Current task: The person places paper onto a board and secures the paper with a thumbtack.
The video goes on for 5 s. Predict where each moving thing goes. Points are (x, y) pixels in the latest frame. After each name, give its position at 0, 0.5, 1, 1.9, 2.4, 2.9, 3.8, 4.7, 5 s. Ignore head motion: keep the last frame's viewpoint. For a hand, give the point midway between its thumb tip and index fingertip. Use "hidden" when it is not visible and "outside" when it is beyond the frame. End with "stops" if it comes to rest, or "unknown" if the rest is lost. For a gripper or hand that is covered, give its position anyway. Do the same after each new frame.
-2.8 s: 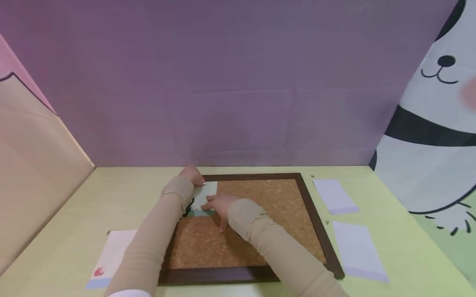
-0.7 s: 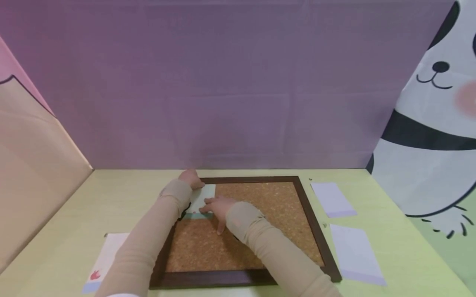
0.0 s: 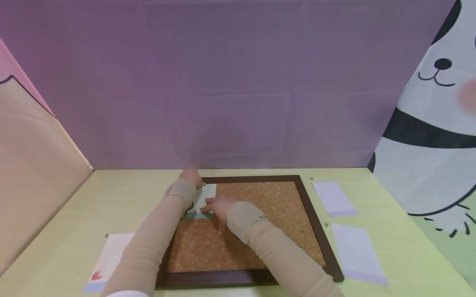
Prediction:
left hand: (203, 181) (202, 182) (199, 183) (196, 185) (192, 192) (187, 197) (179, 204) (173, 214) (171, 217)

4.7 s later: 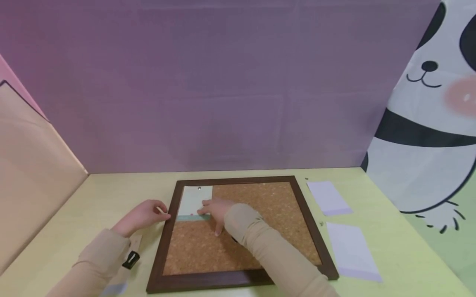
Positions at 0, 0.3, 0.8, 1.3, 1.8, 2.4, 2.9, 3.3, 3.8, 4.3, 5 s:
left hand: (170, 216) (168, 219) (162, 221) (151, 222) (141, 222) (128, 225) (128, 229) (128, 229) (128, 234) (127, 239) (128, 241)

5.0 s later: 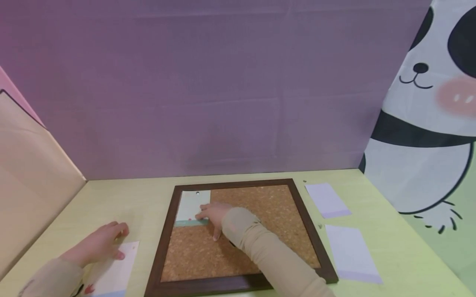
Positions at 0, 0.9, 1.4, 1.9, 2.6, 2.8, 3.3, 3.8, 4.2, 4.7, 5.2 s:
pale pink note paper with blue strip and red figure: (112, 270) (111, 270) (111, 268) (111, 267) (118, 262) (118, 262) (125, 258) (130, 250) (125, 259) (130, 253) (134, 250)
left hand: (128, 246) (125, 254) (123, 253) (123, 251) (126, 237) (126, 236) (129, 231) (131, 228) (129, 233) (128, 231) (125, 232)

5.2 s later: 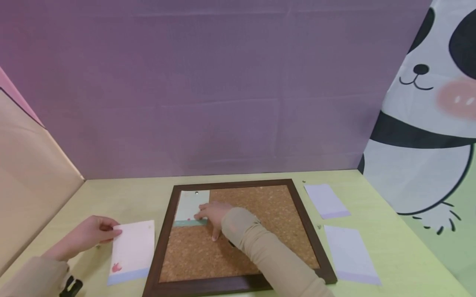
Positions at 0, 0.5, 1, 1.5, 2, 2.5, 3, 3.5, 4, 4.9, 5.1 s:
pale pink note paper with blue strip and red figure: (132, 252) (131, 246) (132, 240) (137, 233) (157, 237) (173, 243) (186, 245) (188, 245) (188, 247) (188, 251) (188, 251)
left hand: (123, 233) (120, 225) (119, 219) (126, 211) (147, 215) (163, 223) (175, 224) (178, 225) (179, 228) (178, 232) (178, 232)

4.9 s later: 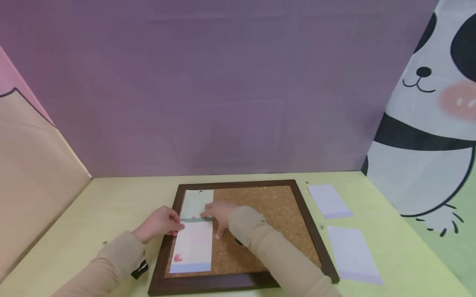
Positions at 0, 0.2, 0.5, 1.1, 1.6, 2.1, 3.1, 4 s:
left hand: (183, 228) (183, 229) (183, 228) (183, 228) (183, 228) (183, 228) (179, 220) (143, 221)
right hand: (209, 226) (208, 227) (201, 236) (205, 259) (205, 264) unknown

